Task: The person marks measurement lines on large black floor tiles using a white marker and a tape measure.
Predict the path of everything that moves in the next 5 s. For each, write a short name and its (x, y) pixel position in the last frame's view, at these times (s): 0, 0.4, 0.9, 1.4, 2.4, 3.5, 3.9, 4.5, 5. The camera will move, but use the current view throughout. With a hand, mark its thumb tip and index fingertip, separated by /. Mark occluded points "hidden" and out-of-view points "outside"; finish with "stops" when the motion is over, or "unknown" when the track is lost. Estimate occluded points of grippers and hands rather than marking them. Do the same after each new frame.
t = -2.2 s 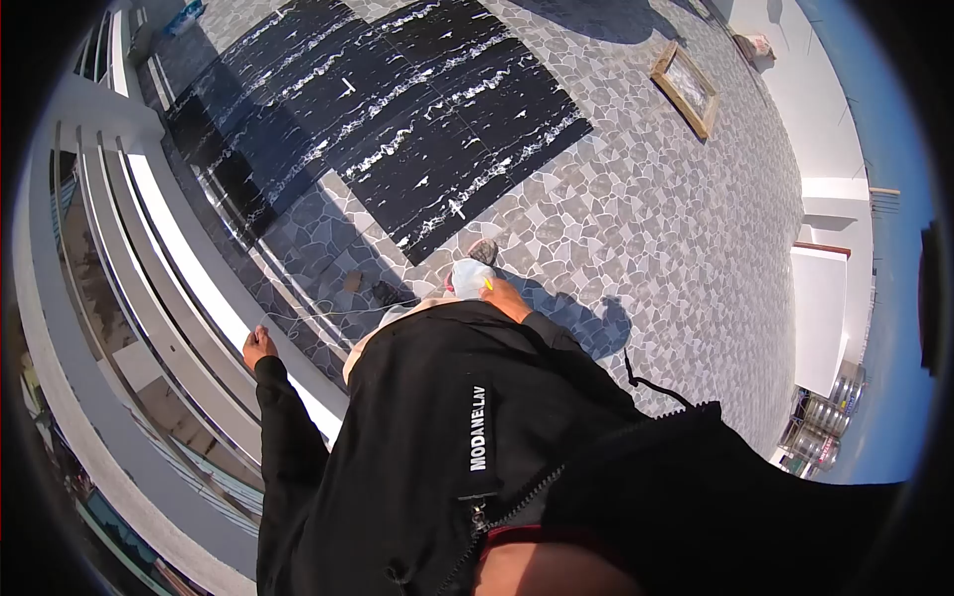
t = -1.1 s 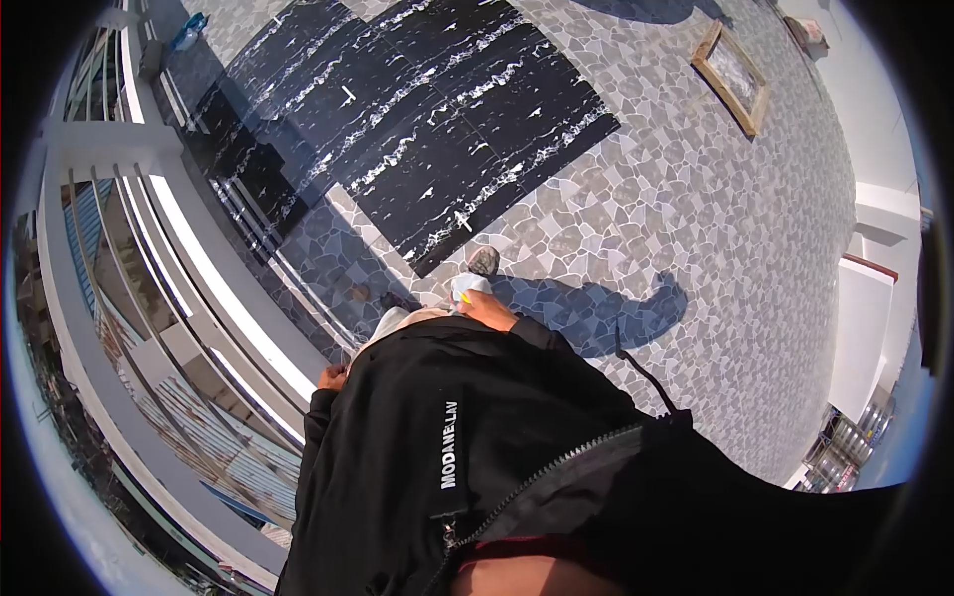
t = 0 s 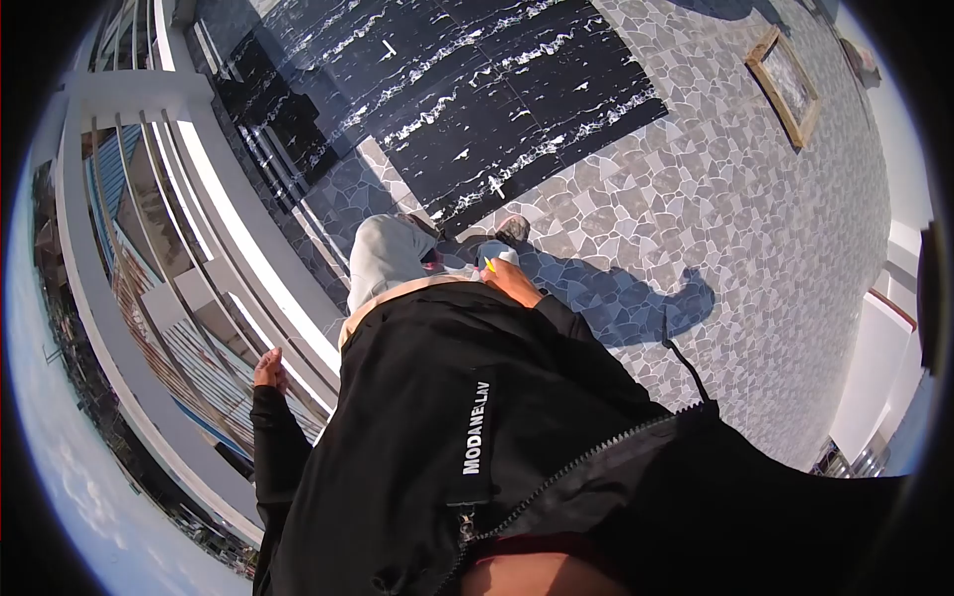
thin white string: (380, 276) (276, 227) (245, 137) (357, 83) (417, 117) (447, 123) (450, 115) (448, 111) (397, 148)
yellow marking pencil: (489, 265) (446, 246) (436, 199) (429, 167) (487, 177) (505, 204) (504, 188) (494, 186) (432, 139)
left hand: (274, 348)/(277, 354) (151, 223)/(148, 225) (213, 62)/(207, 65) (299, 18)/(296, 17) (382, 74)/(381, 71) (397, 54)/(393, 52) (394, 40)/(391, 37) (394, 46)/(390, 49) (421, 145)/(421, 146)
right hand: (480, 272)/(492, 270) (437, 250)/(447, 250) (303, 240)/(315, 243) (424, 166)/(424, 169) (482, 178)/(483, 176) (502, 205)/(501, 205) (498, 190)/(500, 193) (486, 187)/(489, 185) (429, 150)/(427, 147)

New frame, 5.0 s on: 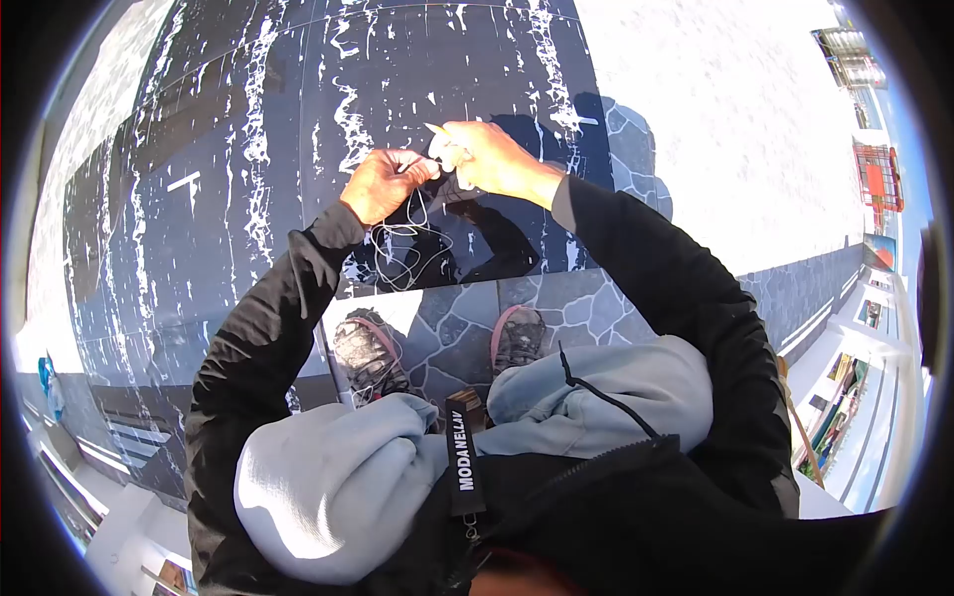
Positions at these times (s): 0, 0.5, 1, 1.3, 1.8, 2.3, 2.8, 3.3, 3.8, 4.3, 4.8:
thin white string: (396, 238) (393, 230) (432, 181) (430, 155) (381, 116) (356, 125) (358, 128) (356, 131) (336, 135) stops
yellow marking pencil: (437, 130) (443, 149) hidden hidden hidden (585, 109) (583, 111) (584, 110) hidden hidden hidden
left hand: (434, 167)/(432, 175) (411, 165)/(414, 165) (407, 157)/(406, 156) (304, 146)/(302, 151) (187, 175)/(184, 177) (180, 179)/(175, 178) (181, 183)/(178, 183) (184, 187)/(181, 188) (185, 183)/(181, 183) stops
right hand: (459, 155)/(448, 154) (455, 157)/(446, 148) (483, 153)/(486, 147) (588, 110)/(590, 111) (611, 114)/(613, 116) (586, 111)/(581, 117) stops

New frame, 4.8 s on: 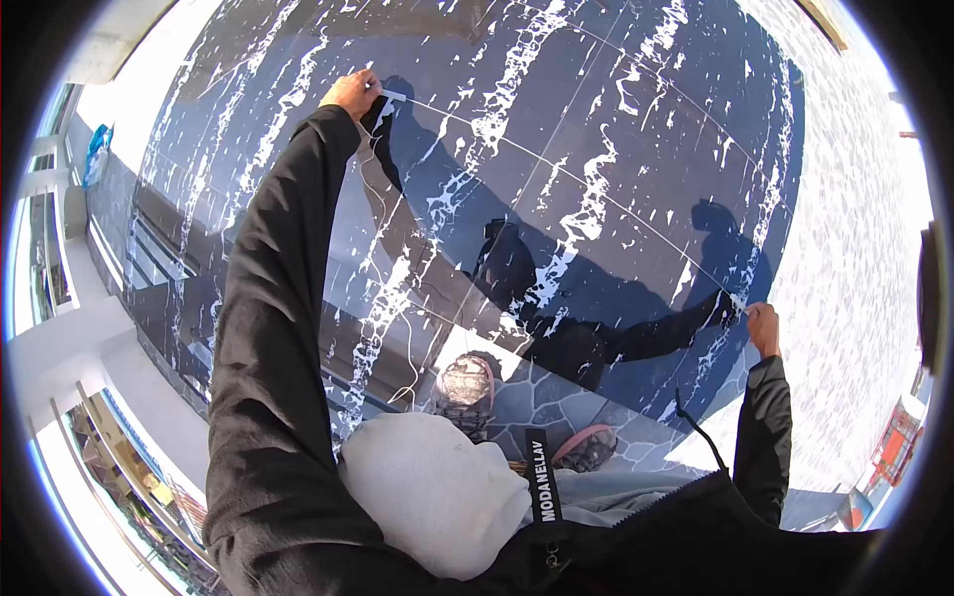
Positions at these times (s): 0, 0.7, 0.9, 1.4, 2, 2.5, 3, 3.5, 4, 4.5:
thin white string: (581, 180) (576, 179) (577, 179) (577, 180) (581, 182) (580, 181) (596, 190) stops
left hand: (378, 87)/(374, 85) (376, 87)/(369, 84) (376, 87)/(367, 85) (377, 87)/(370, 83) (376, 88)/(367, 83) (375, 90)/(366, 89) (367, 88)/(355, 93) (359, 85)/(347, 91) stops

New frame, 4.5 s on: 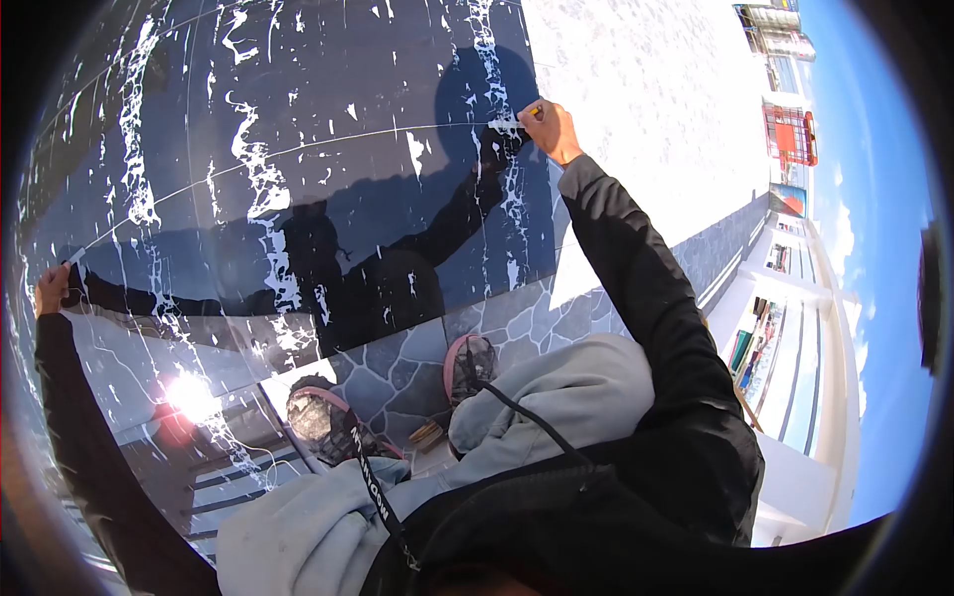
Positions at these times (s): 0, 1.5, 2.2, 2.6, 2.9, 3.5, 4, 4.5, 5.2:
thin white string: (268, 155) (221, 176) (220, 174) (237, 166) (266, 149) (261, 123) (251, 89) (251, 65) (278, 103)
yellow marking pencil: (534, 112) (528, 119) (532, 118) (533, 115) (531, 101) (520, 60) (499, 7) outside (517, 42)
right hand: (524, 115)/(528, 117) (520, 115)/(523, 117) (522, 116)/(524, 117) (524, 109)/(525, 112) (525, 102)/(525, 103) (512, 61)/(512, 63) (490, 10)/(495, 13) outside (508, 46)/(509, 47)

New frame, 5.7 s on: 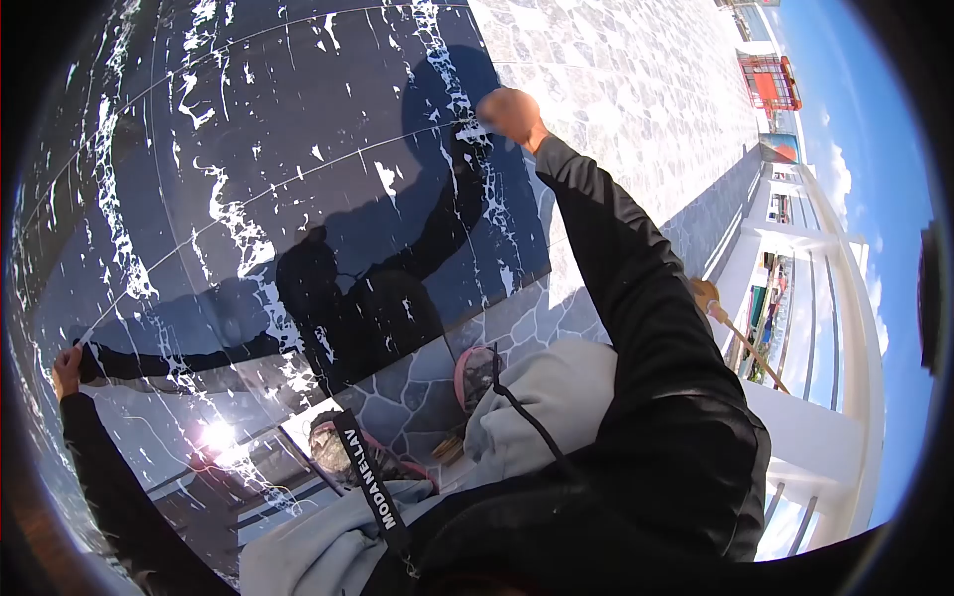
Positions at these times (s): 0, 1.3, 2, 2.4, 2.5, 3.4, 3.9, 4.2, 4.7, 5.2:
thin white string: (253, 198) (252, 203) (252, 194) (237, 151) (228, 136) (246, 157) (264, 197) (257, 204) (242, 186) (219, 156)
yellow marking pencil: hidden hidden hidden hidden hidden (475, 40) hidden hidden hidden (458, 24)
right hand: (491, 110)/(487, 108) (492, 112)/(490, 112) (488, 99)/(486, 100) (450, 38)/(453, 38) (435, 17)/(438, 16) (462, 53)/(462, 51) (494, 115)/(490, 114) (498, 120)/(492, 118) (477, 83)/(475, 82) (447, 29)/(450, 30)

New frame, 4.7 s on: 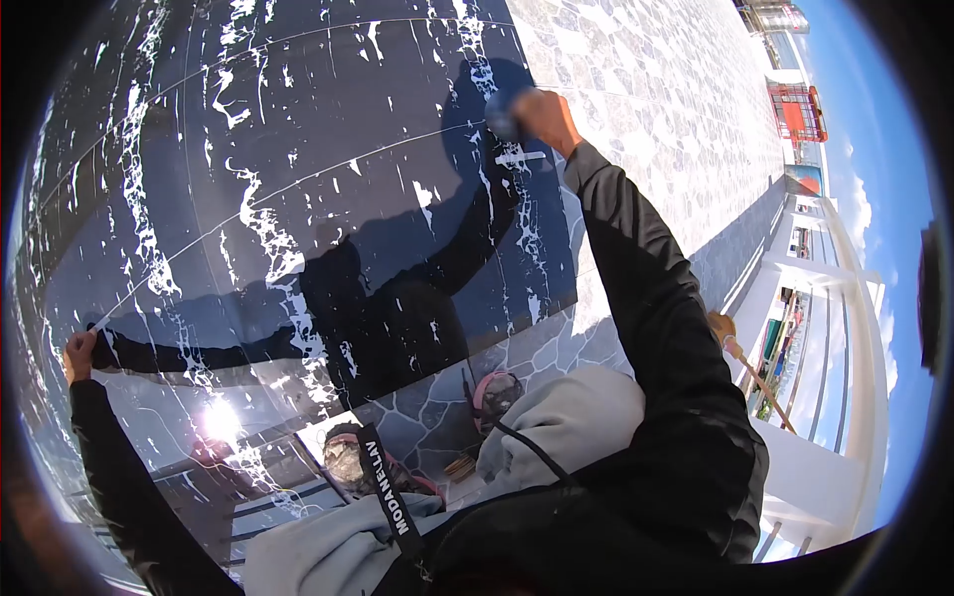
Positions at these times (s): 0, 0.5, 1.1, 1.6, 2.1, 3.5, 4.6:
thin white string: (276, 192) (253, 160) (246, 153) (247, 125) (239, 127) (77, 242) (236, 119)
yellow marking pencil: hidden (503, 45) (500, 34) (476, 4) (476, 3) (106, 99) outside
right hand: (520, 108)/(518, 107) (493, 49)/(495, 50) (489, 37)/(489, 37) (467, 7)/(466, 7) (465, 5)/(468, 6) (99, 111)/(101, 105) outside

